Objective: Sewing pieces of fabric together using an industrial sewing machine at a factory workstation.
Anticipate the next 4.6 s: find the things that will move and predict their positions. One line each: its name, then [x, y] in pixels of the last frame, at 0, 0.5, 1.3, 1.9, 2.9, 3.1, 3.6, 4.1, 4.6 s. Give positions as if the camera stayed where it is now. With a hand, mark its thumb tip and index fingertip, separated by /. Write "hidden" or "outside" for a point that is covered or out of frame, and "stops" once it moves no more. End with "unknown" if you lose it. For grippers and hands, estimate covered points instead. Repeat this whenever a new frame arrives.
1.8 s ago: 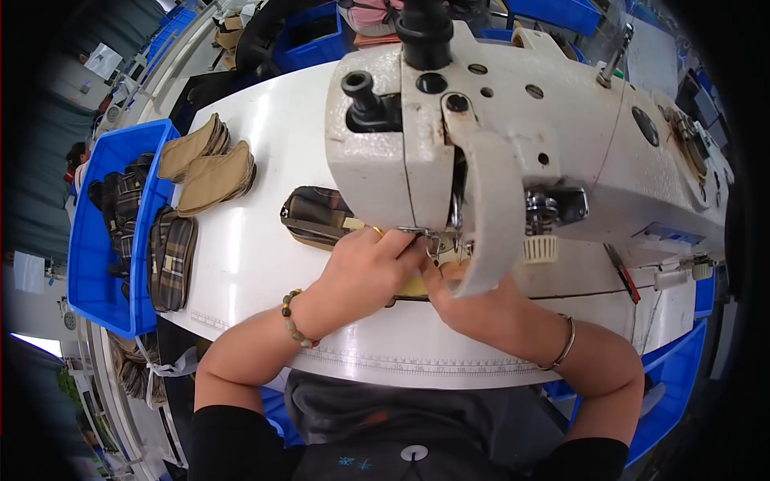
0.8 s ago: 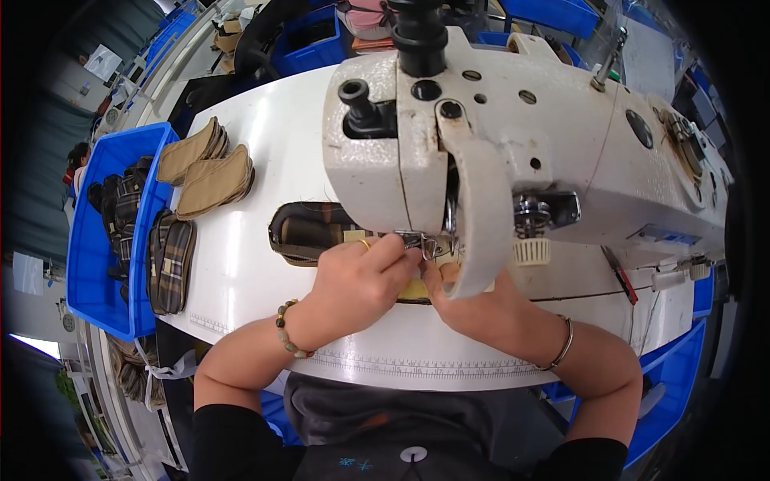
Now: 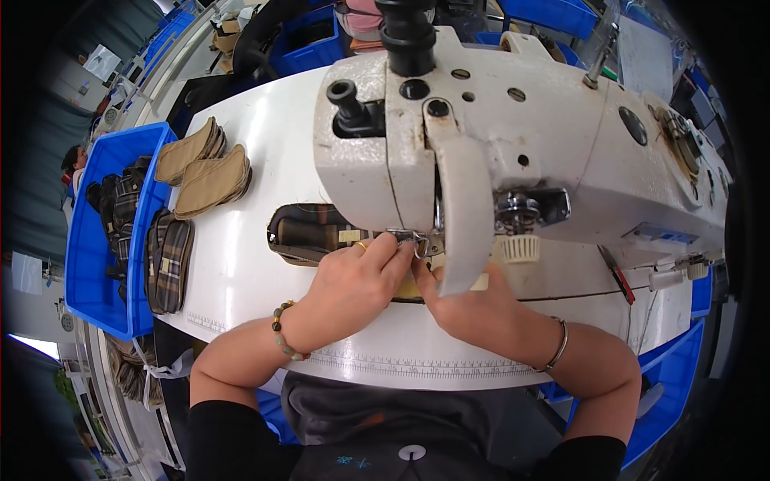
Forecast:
plaid pouch with tan lining: [337, 237] [333, 236] [334, 247] [341, 259] [374, 299] [378, 298] [382, 296] [384, 298] [390, 299]
left hand: [391, 274]/[402, 244] [401, 274]/[411, 259] [404, 266]/[408, 255] [401, 270]/[406, 254] [396, 247]/[391, 241] [384, 241]/[384, 240] [389, 293]/[392, 290] [377, 264]/[389, 255] [382, 279]/[395, 266]
right hand: [438, 291]/[423, 266] [439, 291]/[424, 265] [428, 276]/[424, 266] [432, 275]/[429, 263] [436, 281]/[444, 278] [425, 267]/[439, 268] [427, 325]/[420, 319] [422, 318]/[415, 310] [432, 302]/[430, 295]

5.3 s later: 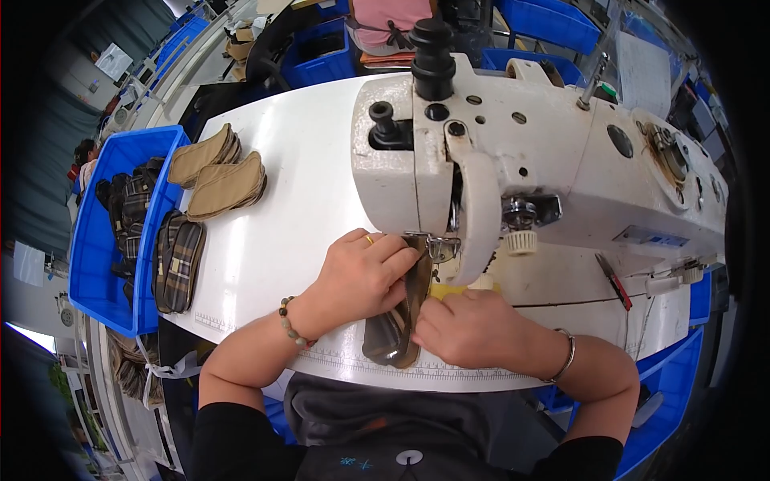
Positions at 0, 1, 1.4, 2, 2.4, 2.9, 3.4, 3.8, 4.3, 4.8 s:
plaid pouch with tan lining: [401, 301] [406, 300] [400, 280] [405, 273] [404, 260] [395, 253] [386, 249] [388, 248] [391, 250] [397, 251]
left hand: [395, 280]/[415, 255] [410, 289]/[424, 268] [400, 319]/[422, 298] [409, 307]/[427, 288] [411, 274]/[424, 260] [392, 310]/[405, 294] [393, 308]/[386, 299] [401, 314]/[400, 294] [395, 300]/[413, 287] [402, 307]/[423, 293]
right hand: [432, 330]/[440, 323] [436, 326]/[435, 311] [428, 346]/[440, 338] [433, 338]/[437, 320] [434, 309]/[436, 294] [441, 319]/[436, 300] [439, 294]/[424, 273] [434, 293]/[433, 292] [436, 310]/[438, 303] [438, 323]/[437, 314]

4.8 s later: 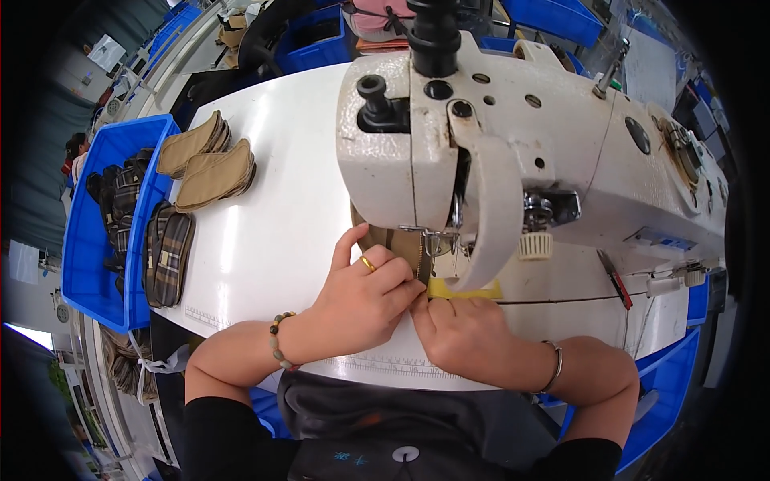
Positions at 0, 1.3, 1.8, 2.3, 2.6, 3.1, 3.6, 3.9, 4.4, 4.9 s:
plaid pouch with tan lining: [392, 243] [376, 221] [366, 220] [365, 221] [367, 220] [353, 213] [349, 217] [347, 221] [353, 214] [354, 212]
left hand: [397, 301]/[419, 288] [410, 275]/[422, 264] [392, 268]/[413, 258] [393, 273]/[415, 262] [393, 279]/[416, 263] [398, 269]/[416, 249] [402, 269]/[417, 244] [385, 272]/[402, 245] [394, 264]/[411, 244] [392, 264]/[406, 252]
right hand: [434, 318]/[433, 310] [437, 300]/[425, 269] [438, 302]/[424, 263] [438, 305]/[421, 270] [438, 304]/[422, 269] [442, 282]/[432, 264] [441, 279]/[438, 268] [434, 274]/[445, 273] [451, 259]/[436, 242] [433, 273]/[440, 273]

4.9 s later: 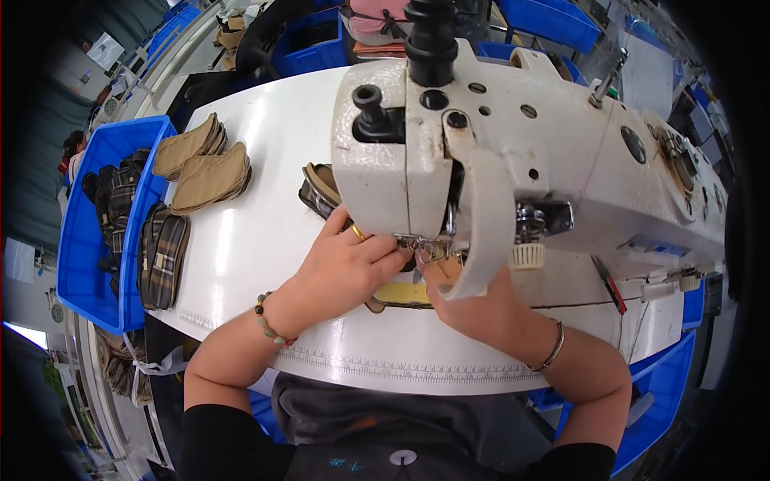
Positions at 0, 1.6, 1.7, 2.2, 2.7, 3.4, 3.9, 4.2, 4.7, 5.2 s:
plaid pouch with tan lining: [349, 216] [344, 223] [344, 225] [342, 220] [332, 229] [603, 357] hidden hidden hidden hidden
left hand: [387, 268]/[401, 257] [385, 270]/[401, 250] [386, 273]/[398, 252] [383, 262]/[400, 239] [369, 266]/[382, 243] unknown
right hand: [427, 278]/[434, 278] [436, 293]/[429, 275] [442, 298]/[427, 272] [437, 302]/[422, 271] [438, 286]/[430, 268] [638, 388]/[635, 375] [653, 401]/[670, 394] [488, 340]/[487, 331] [396, 343]/[390, 333] [392, 342]/[388, 330]

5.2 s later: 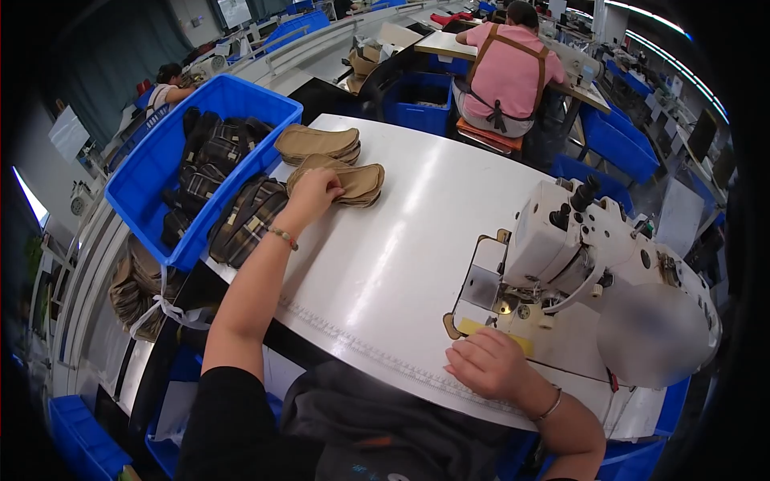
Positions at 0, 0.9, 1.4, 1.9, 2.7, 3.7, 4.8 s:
tan oval fabric panel: [339, 180] [412, 306] [419, 307] [427, 296] stops
dark plaid zippered pouch: [247, 220] [247, 220] [253, 217] [256, 217] [428, 381] [434, 379] [420, 388]
left hand: [339, 192]/[335, 189] [414, 348]/[421, 287] [292, 232]/[280, 205] [265, 218]/[255, 205] [376, 358]/[412, 375] [435, 392]/[438, 378] [417, 364]/[424, 374]
right hand: [448, 367]/[453, 355] [436, 378]/[447, 329] [450, 372]/[461, 329] [455, 357]/[468, 318] [462, 368]/[445, 355] [446, 380]/[453, 387] [439, 399]/[438, 399]

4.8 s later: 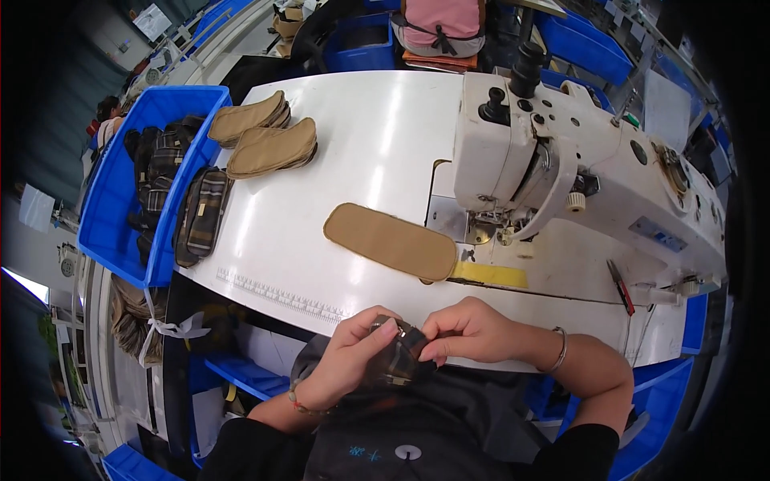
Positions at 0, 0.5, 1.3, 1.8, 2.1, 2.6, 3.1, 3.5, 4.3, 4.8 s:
tan oval fabric panel: [390, 242] [397, 242] [388, 226] [388, 225] [387, 225] [387, 223] [385, 224] [386, 225] [387, 224] [398, 219]
dark plaid zippered pouch: [395, 352] [395, 316] [395, 240] [393, 239] [392, 241] [392, 240] [391, 243] [391, 243] [394, 242] [404, 236]
left hand: [392, 323]/[405, 331] [403, 283]/[398, 278] [443, 232]/[440, 231] [448, 236]/[446, 233] [446, 240]/[446, 233] [445, 243]/[446, 235] [439, 247]/[442, 240] [446, 244]/[446, 239] [447, 242]/[445, 235] [455, 222]/[459, 211]
right hand: [424, 357]/[426, 356] [452, 292]/[447, 269] [458, 296]/[450, 278] [455, 284]/[451, 271] [459, 290]/[455, 276] [456, 293]/[452, 280] [453, 299]/[447, 285] [460, 299]/[454, 284] [460, 303]/[451, 282] [474, 284]/[467, 259]

